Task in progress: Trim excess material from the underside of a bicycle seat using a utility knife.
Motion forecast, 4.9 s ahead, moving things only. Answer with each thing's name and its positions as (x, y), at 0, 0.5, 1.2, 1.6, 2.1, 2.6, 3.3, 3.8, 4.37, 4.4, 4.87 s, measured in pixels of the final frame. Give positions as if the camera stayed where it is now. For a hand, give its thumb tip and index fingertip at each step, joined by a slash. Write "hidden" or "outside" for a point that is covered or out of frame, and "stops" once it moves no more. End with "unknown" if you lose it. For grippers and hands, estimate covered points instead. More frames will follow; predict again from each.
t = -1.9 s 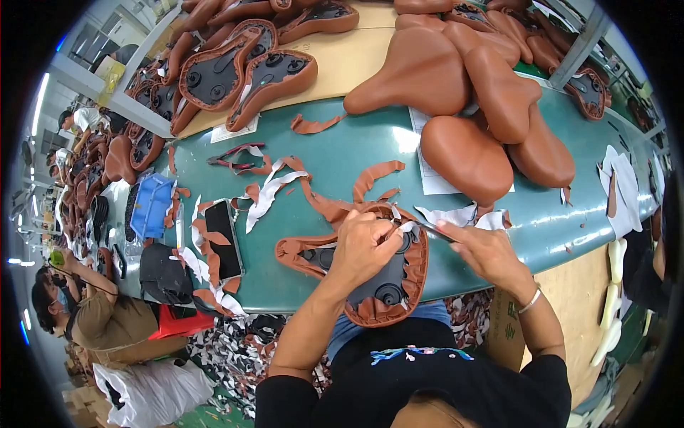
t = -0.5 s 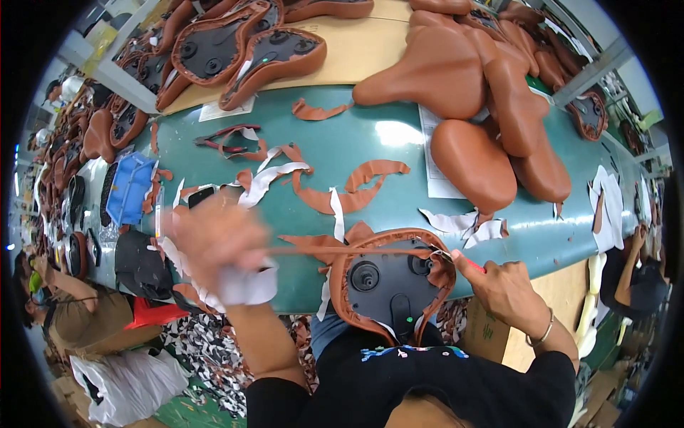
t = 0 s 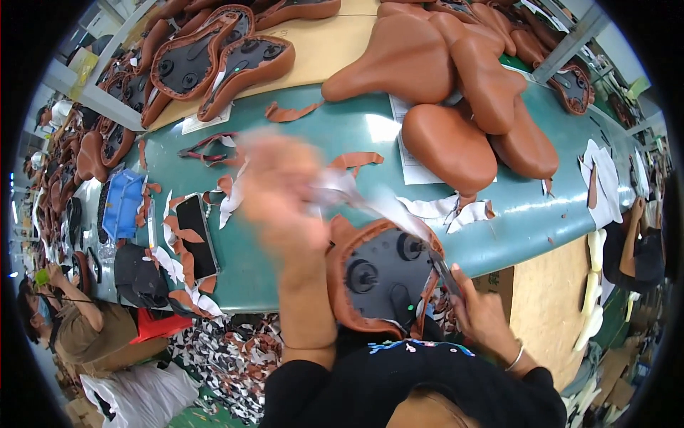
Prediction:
red utility knife: (449, 280) (483, 53) (364, 300) (469, 231) (433, 233) (390, 222) (434, 229) (414, 211) (421, 208) (427, 206) (426, 227)
brown bicycle seat: (383, 280) (278, 120) (151, 47) stops
brown bicycle seat: (398, 64) (398, 61) (383, 196) (378, 234) (344, 232) (343, 261) (364, 262) (355, 245) (370, 279) (366, 280) (361, 277)
brown and white leather strip: hidden hidden hidden hidden hidden hidden (384, 225) (389, 212) (262, 293) (244, 300) (349, 234)
left hand: (250, 149)/(273, 165) (217, 125)/(236, 130) (318, 164)/(335, 161) (340, 208)/(336, 198) (322, 189)/(315, 185) (301, 242)/(291, 230) (392, 234)/(384, 238) (371, 194)/(360, 193) (267, 265)/(304, 277) (253, 280)/(292, 294) (353, 231)/(360, 220)
right hand: (456, 304)/(455, 267) (470, 71)/(483, 58) (387, 288)/(374, 281) (461, 250)/(465, 220) (446, 249)/(420, 220) (398, 233)/(402, 191) (451, 248)/(433, 221) (436, 240)/(424, 206) (441, 211)/(404, 211) (444, 212)/(406, 210) (450, 248)/(422, 224)

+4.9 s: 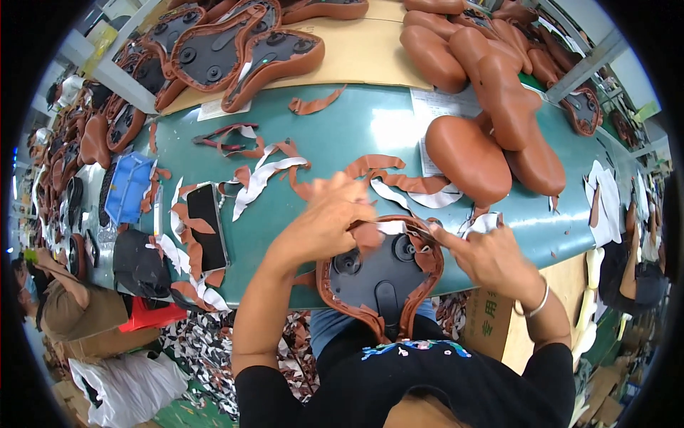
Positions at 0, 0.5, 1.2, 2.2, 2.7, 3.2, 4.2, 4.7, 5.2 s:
red utility knife: (440, 231) (444, 280) (405, 51) (455, 249) (436, 262) (414, 194) (443, 245) (445, 236) (415, 222)
brown bicycle seat: (379, 276) (219, 2) stops
brown bicycle seat: (433, 58) (433, 58) (423, 40) (356, 251) (356, 254) (352, 271) (361, 262) (369, 274) (371, 274)
brown and white leather strip: (374, 232) (158, 309) (385, 175) hidden hidden hidden hidden hidden hidden
left hand: (380, 229)/(385, 219) (146, 240)/(166, 230) (354, 194)/(355, 185) (322, 216)/(318, 201) (325, 213)/(317, 211) (309, 255)/(284, 244) (371, 217)/(351, 206) (353, 236)/(339, 237) (406, 247)/(404, 233)
right hand: (462, 252)/(438, 227) (446, 305)/(452, 273) (414, 61)/(419, 46) (448, 266)/(453, 243) (441, 284)/(430, 254) (421, 213)/(431, 179) (453, 262)/(437, 230) (438, 262)/(451, 221) (410, 252)/(413, 208)

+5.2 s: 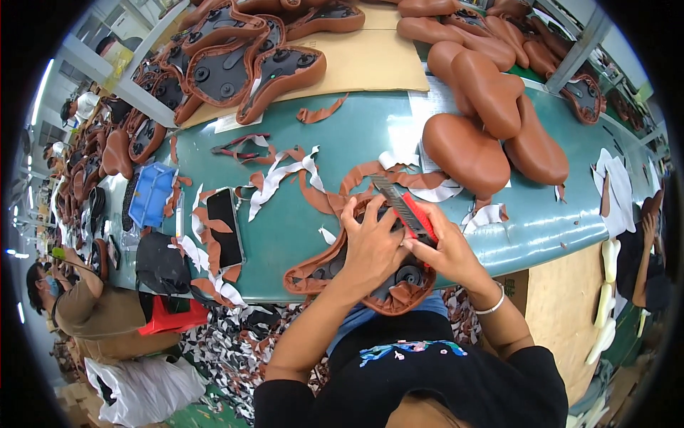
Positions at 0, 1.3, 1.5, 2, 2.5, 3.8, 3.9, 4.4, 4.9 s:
red utility knife: (411, 214) (450, 228) (445, 240) (476, 235) (490, 121) (455, 226) (435, 213) (432, 267) (451, 187)
brown bicycle seat: (374, 265) (397, 263) (382, 239) (395, 249) (229, 74) (185, 127) stops
brown bicycle seat: (427, 30) (427, 30) (427, 30) (427, 30) (427, 30) (361, 232) (358, 232) (358, 253) (374, 256)
left hand: (407, 240)/(404, 226) (371, 273)/(349, 253) (369, 251)/(334, 222) (404, 283)/(363, 258) (207, 109)/(229, 90) (333, 198)/(334, 188) (337, 197)/(337, 190) (331, 230)/(328, 224) (361, 250)/(334, 225)
right hand: (408, 243)/(409, 201) (473, 244)/(457, 214) (454, 263)/(453, 230) (456, 259)/(483, 218) (474, 141)/(485, 112) (448, 245)/(446, 215) (454, 231)/(441, 203) (445, 290)/(440, 261) (436, 215)/(447, 173)

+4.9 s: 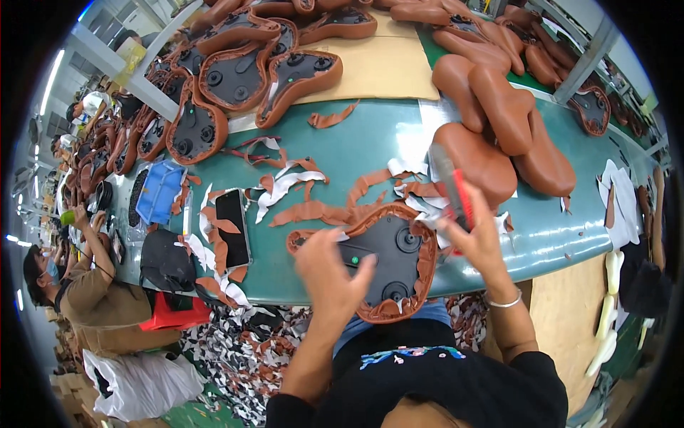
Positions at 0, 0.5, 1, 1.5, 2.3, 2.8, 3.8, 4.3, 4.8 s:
red utility knife: (457, 195) (450, 248) (435, 217) (449, 225) (467, 240) (471, 259) (481, 194) (444, 24) (410, 21)
brown bicycle seat: (379, 262) (374, 262) (380, 250) (385, 247) (395, 275) (416, 281) (388, 267) (227, 23) (227, 23)
brown bicycle seat: (472, 48) (472, 48) (472, 48) (472, 48) (472, 48) (472, 48) (472, 48) (433, 19) (426, 27)
brown and white leather strip: hidden (399, 209) (384, 213) (346, 205) (432, 260) (347, 264) hidden hidden hidden
left hand: (366, 255)/(340, 230) (390, 213)/(386, 229) (376, 204)/(371, 195) (321, 185)/(346, 184) (424, 250)/(438, 234) (361, 297)/(349, 286) (359, 294)/(351, 276) (357, 105)/(350, 95) (387, 151)/(385, 151)
right hand: (442, 223)/(453, 180) (460, 265)/(442, 235) (451, 230)/(434, 204) (471, 233)/(446, 214) (481, 258)/(456, 230) (491, 280)/(477, 251) (479, 219)/(485, 191) (421, 33)/(426, 25) (353, 25)/(357, 25)

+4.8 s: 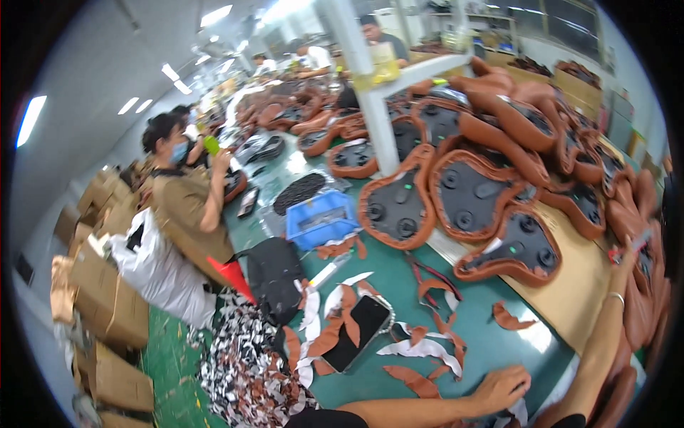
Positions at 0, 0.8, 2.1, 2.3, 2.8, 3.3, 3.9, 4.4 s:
red utility knife: (631, 246) outside outside outside outside outside outside outside
brown bicycle seat: (637, 267) (532, 382) outside (414, 427) outside outside outside outside
left hand: (523, 384)/(522, 382) (507, 373)/(521, 374) (407, 419)/(409, 412) (392, 417)/(398, 404) outside outside outside (401, 427)/outside
right hand: (591, 212)/(594, 213) outside outside outside outside outside outside outside

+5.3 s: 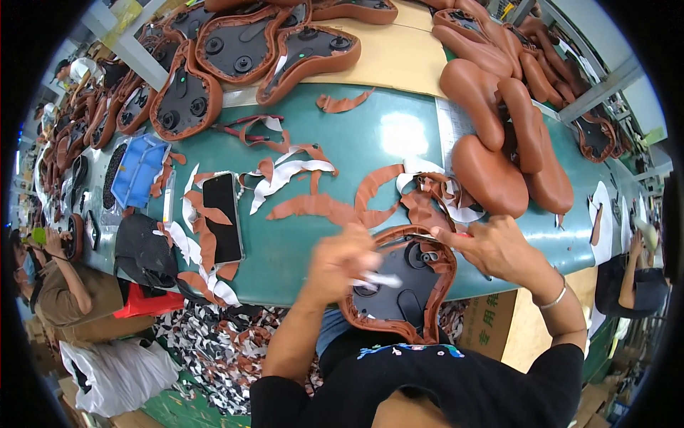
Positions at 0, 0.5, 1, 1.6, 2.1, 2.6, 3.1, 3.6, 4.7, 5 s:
red utility knife: (449, 236) (471, 228) (477, 298) (541, 215) (457, 15) (508, 68) (453, 90) (455, 227) (452, 274) (437, 232)
brown bicycle seat: (398, 287) (405, 258) (419, 246) (334, 181) (189, 18) stops
brown bicycle seat: (472, 51) (472, 51) (472, 51) (472, 51) (472, 51) (475, 62) (433, 48) (368, 236) (369, 272) (370, 269)
left hand: (373, 263)/(365, 265) (412, 299)/(381, 273) (446, 301)/(421, 278) (324, 222)/(319, 213) (419, 151)/(415, 147) (418, 153)/(415, 153) (376, 120)/(381, 117) (346, 194)/(340, 190) (329, 254)/(299, 232) (371, 231)/(361, 224)
right hand: (467, 247)/(442, 230) (490, 244)/(476, 219) (472, 316)/(479, 288) (523, 228)/(532, 214) (442, 13)/(445, 12) (498, 68)/(501, 67) (455, 100)/(456, 76) (466, 248)/(465, 218) (458, 288)/(452, 262) (455, 245)/(424, 229)

